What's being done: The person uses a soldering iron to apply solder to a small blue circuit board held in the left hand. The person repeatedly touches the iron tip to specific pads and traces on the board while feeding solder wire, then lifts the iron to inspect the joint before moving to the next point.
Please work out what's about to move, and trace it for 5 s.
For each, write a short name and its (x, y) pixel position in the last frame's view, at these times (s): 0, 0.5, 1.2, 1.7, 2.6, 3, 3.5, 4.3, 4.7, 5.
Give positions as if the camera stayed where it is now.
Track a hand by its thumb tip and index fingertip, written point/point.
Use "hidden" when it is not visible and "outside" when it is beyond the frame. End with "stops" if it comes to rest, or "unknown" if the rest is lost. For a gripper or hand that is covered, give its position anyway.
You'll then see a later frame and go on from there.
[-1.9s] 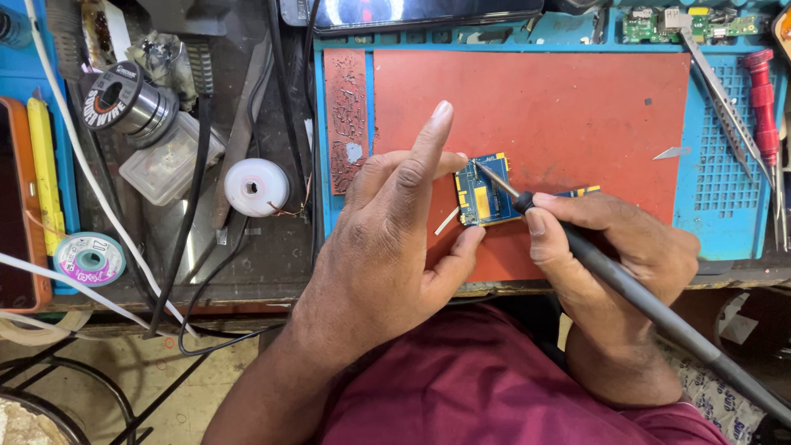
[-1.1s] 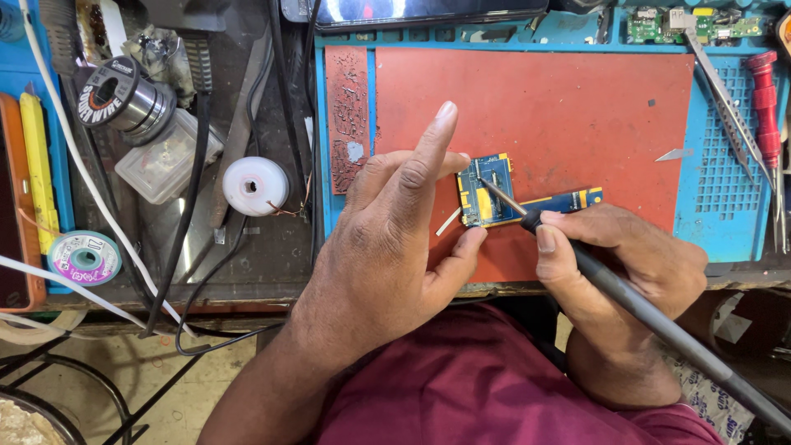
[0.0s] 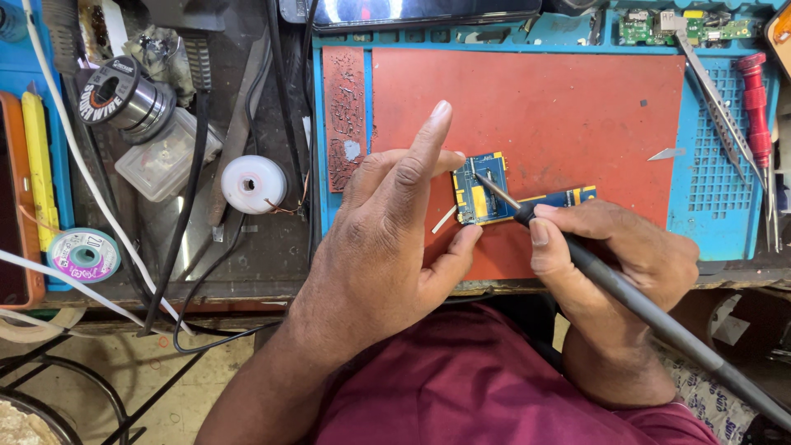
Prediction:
right hand: (537, 221)/(553, 206) (539, 233)/(556, 218) (536, 215)/(552, 198) (537, 220)/(551, 202) (536, 219)/(550, 210) (534, 211)/(547, 199) (537, 214)/(546, 204) (537, 222)/(550, 211) (534, 214)/(548, 200) (534, 209)/(546, 190)

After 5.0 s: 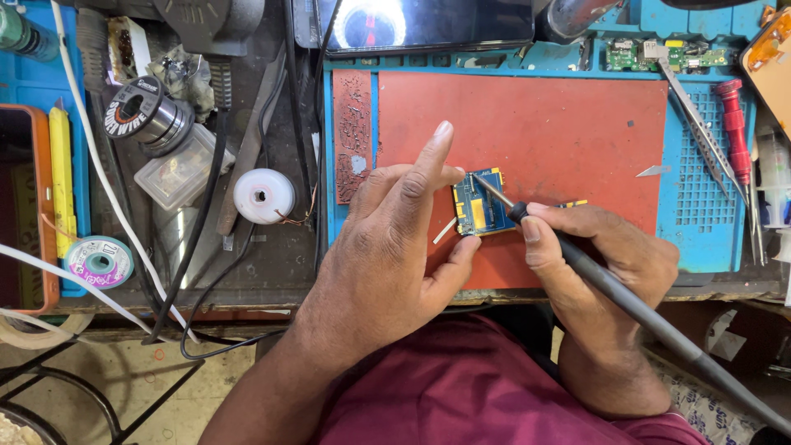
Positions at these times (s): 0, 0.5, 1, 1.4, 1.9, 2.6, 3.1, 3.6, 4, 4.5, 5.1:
black-handled soldering iron: (627, 299) (628, 312) (619, 307) (619, 298) (621, 302) (625, 311) (626, 305) (626, 304) (630, 315) (628, 307) (629, 304)
right hand: (530, 223)/(542, 204) (532, 232)/(545, 219) (529, 232)/(543, 219) (525, 221)/(539, 205) (526, 222)/(538, 212) (529, 234)/(542, 222) (528, 221)/(539, 206) (529, 221)/(539, 207) (532, 234)/(545, 224) (532, 229)/(543, 218) (530, 223)/(544, 206)

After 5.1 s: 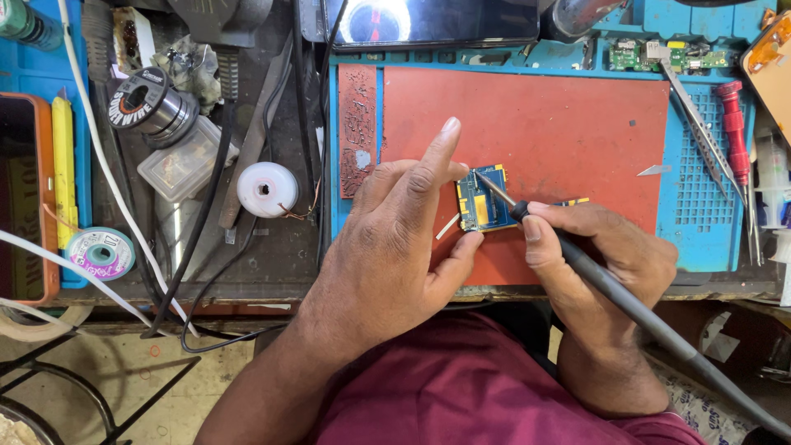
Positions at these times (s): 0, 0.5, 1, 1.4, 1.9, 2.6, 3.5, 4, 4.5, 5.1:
right hand: (531, 221)/(544, 205) (534, 238)/(549, 224) (528, 225)/(542, 213) (527, 222)/(543, 207) (527, 227)/(542, 219) (528, 224)/(541, 212) (532, 234)/(547, 222) (530, 224)/(543, 213) (529, 219)/(542, 207) (532, 236)/(546, 224)

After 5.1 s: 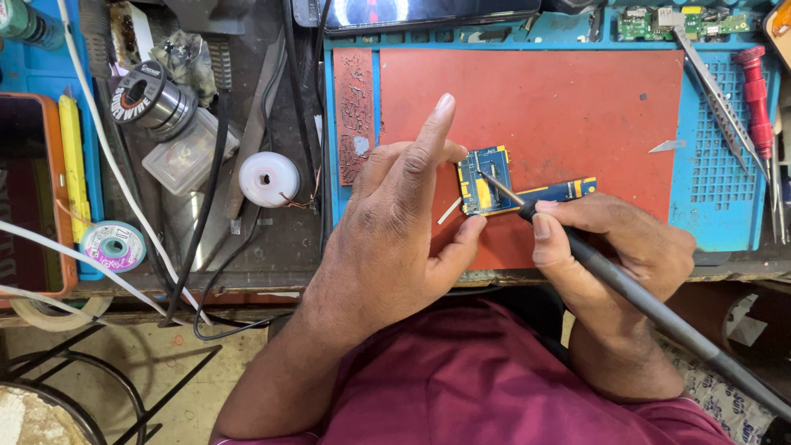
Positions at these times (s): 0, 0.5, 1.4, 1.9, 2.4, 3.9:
black-handled soldering iron: (634, 293) (627, 278) (630, 293) (628, 282) stops
right hand: (539, 219)/(553, 206) (534, 207)/(549, 191) (531, 214)/(546, 204) (529, 208)/(545, 191) stops

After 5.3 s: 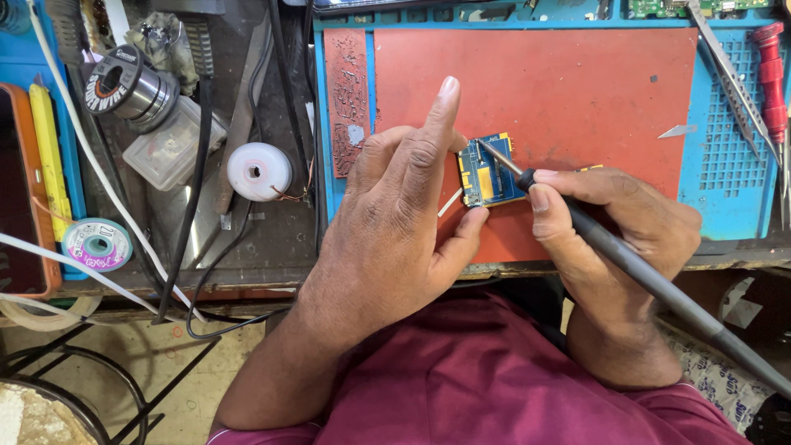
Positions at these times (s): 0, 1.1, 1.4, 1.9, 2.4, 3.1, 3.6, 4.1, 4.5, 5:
black-handled soldering iron: (634, 267) (634, 277) (633, 273) (637, 284) (637, 281) (636, 273) (638, 286) (637, 278) (636, 271) (639, 282)
right hand: (537, 189)/(552, 173) (534, 197)/(547, 181) (534, 190)/(547, 174) (536, 200)/(552, 186) (535, 200)/(548, 184) (532, 186)/(543, 172) (535, 204)/(552, 190) (535, 197)/(551, 184) (531, 188)/(546, 172) (536, 202)/(551, 186)

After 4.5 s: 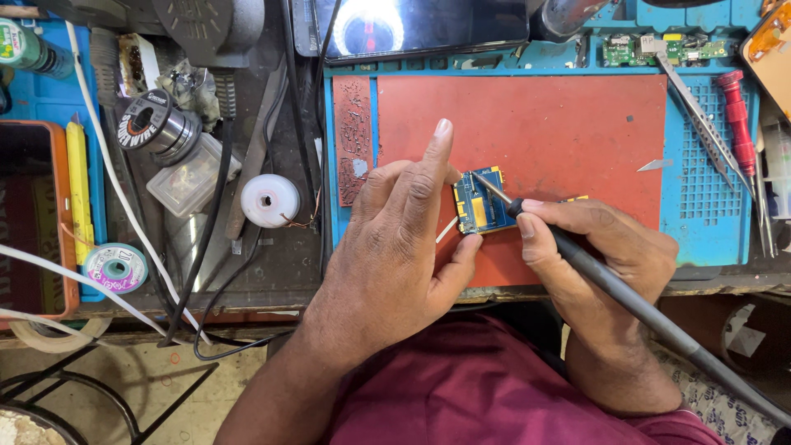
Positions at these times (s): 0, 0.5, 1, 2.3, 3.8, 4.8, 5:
black-handled soldering iron: (625, 295) (629, 306) (629, 304) (632, 309) stops
right hand: (524, 216)/(537, 201) (529, 229)/(542, 214) (528, 225)/(540, 214) (530, 228)/(543, 216) stops

